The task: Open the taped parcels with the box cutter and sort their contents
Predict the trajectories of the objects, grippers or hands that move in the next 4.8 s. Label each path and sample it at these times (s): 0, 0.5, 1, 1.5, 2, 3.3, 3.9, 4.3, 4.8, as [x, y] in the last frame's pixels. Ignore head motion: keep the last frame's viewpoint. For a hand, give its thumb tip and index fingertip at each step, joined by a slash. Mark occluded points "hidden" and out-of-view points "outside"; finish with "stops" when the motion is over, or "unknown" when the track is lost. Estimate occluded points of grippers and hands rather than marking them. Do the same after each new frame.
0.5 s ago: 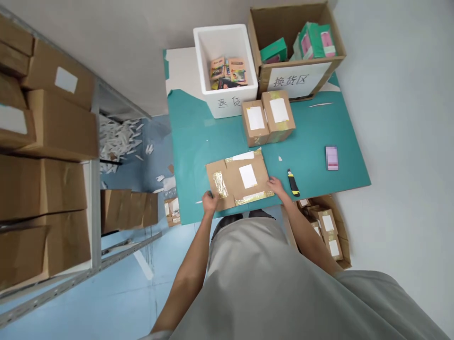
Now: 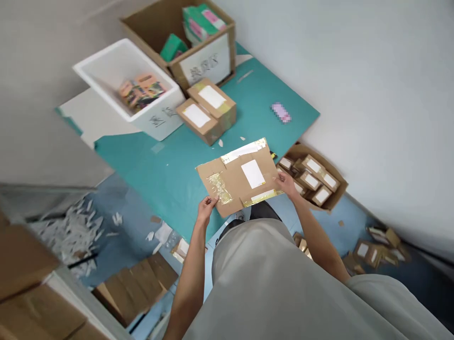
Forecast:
opened cardboard box with white label: [239, 178] [301, 216] [327, 275] [353, 307] [363, 305] hidden hidden hidden hidden
small taped cardboard parcel: [198, 121] [198, 121] [198, 121] [198, 121] [198, 121] [198, 121] [198, 121] [200, 131] [217, 157]
left hand: [221, 194]/[215, 199] [288, 212]/[278, 207] [326, 273]/[325, 261] [344, 310]/[341, 294] [317, 278]/[317, 268] [245, 179]/[240, 170] [213, 136]/[203, 135] [219, 143]/[206, 141] [225, 187]/[212, 187]
right hand: [272, 178]/[272, 174] [323, 257]/[317, 257] [328, 300]/[329, 304] unknown

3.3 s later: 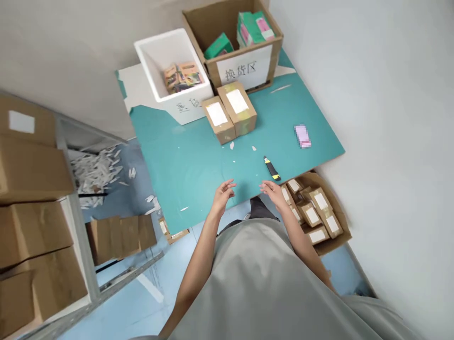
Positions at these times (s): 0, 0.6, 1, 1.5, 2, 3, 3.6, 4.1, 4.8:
small taped cardboard parcel: [219, 120] [219, 120] [217, 128] [220, 159] [224, 159] [229, 184] [230, 184] [227, 186] [228, 180]
left hand: [232, 191]/[234, 180] [223, 139]/[216, 134] [226, 147]/[217, 140] [215, 189]/[205, 184] [234, 189]/[230, 180] [210, 199]/[210, 194] [215, 204]/[215, 199] [207, 197]/[206, 191] [208, 194]/[208, 190]
right hand: [261, 183]/[261, 182] [232, 134]/[232, 130] [233, 144]/[232, 139] [227, 190]/[226, 192] [223, 145]/[219, 138] [243, 188]/[243, 185] [248, 194]/[246, 190] [247, 183]/[246, 180] [247, 187]/[247, 182]

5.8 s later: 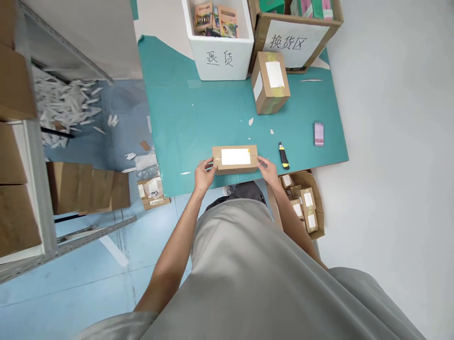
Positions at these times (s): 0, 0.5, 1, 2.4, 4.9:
small taped cardboard parcel: [236, 159] [235, 165] [252, 158] [258, 155] [217, 155]
left hand: [215, 165]/[215, 159] [212, 170]/[213, 168] [230, 160]/[234, 164] [236, 160]/[236, 158] [192, 161]/[193, 160]
right hand: [256, 161]/[255, 156] [251, 168]/[249, 160] [268, 161]/[269, 153] [277, 156]/[277, 151] [210, 171]/[210, 152]

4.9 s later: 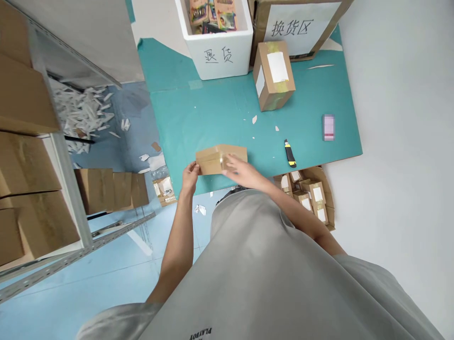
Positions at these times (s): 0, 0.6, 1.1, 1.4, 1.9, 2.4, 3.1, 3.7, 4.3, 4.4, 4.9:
small taped cardboard parcel: [221, 160] [245, 146] [246, 150] [243, 153] [246, 149] [246, 149] [246, 149] [245, 154] [244, 153] stops
larger parcel with yellow tape: [274, 76] [274, 76] [274, 76] [274, 76] [273, 71] [292, 68] [288, 65] stops
yellow and black box cutter: [289, 153] [289, 153] [289, 153] [289, 153] [289, 153] [289, 153] [278, 154] [246, 153] [236, 157] [237, 157] [235, 153]
left hand: [198, 165]/[200, 163] [226, 163]/[224, 154] [226, 165]/[224, 158] [223, 156]/[218, 147] [273, 106]/[266, 98] [289, 103]/[282, 91] [238, 152]/[228, 142] [238, 159]/[234, 145] stops
right hand: [215, 176]/[214, 157] [265, 161]/[265, 155] [267, 160]/[265, 155] [266, 145]/[264, 144] [282, 90]/[279, 90] [299, 87]/[295, 90] [280, 159]/[280, 152] [251, 155]/[246, 148] [242, 159]/[237, 153] [242, 160]/[237, 154] [241, 155]/[234, 151]

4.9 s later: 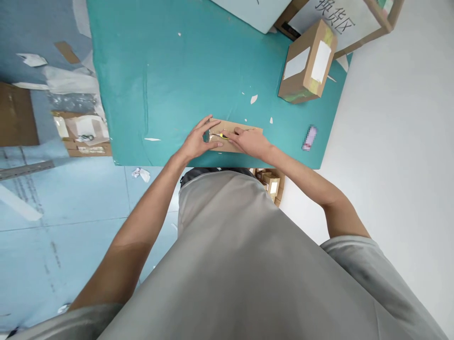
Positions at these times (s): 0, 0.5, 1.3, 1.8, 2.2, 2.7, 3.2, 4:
small taped cardboard parcel: [235, 137] [235, 138] [235, 137] [234, 137] [235, 136] [235, 136] [242, 140] [249, 140]
yellow and black box cutter: [225, 136] [227, 136] [229, 136] [229, 136] [232, 136] [235, 137] [250, 140] [270, 144]
left hand: [224, 146]/[220, 121] [223, 145]/[216, 120] [225, 144]/[217, 120] [223, 144]/[217, 120] [223, 143]/[216, 119] [223, 142]/[215, 118] [233, 138]/[227, 124] [237, 127]/[228, 123]

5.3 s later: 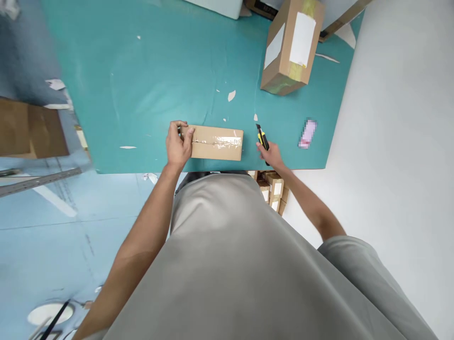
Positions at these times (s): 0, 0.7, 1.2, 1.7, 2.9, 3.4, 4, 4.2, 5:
small taped cardboard parcel: [214, 143] [218, 138] [205, 140] [203, 140] [209, 139] [214, 140] [208, 140] [209, 141] [217, 143]
yellow and black box cutter: [262, 140] [245, 131] [203, 154] [192, 153] [233, 144] [227, 145] [222, 146] [223, 147] [230, 151]
left hand: [193, 128]/[188, 123] [197, 140]/[196, 123] [189, 128]/[185, 125] [190, 129]/[186, 125] [189, 152]/[191, 126] [194, 154]/[194, 125] [198, 154]/[190, 126] [201, 152]/[190, 125] [203, 163]/[196, 146]
right hand: [256, 142]/[258, 150] [235, 134]/[240, 130] [202, 160]/[203, 141] [191, 162]/[194, 142] [222, 147]/[234, 138] [223, 149]/[228, 139] [222, 152]/[222, 136] [220, 153]/[221, 138] [228, 156]/[229, 144]

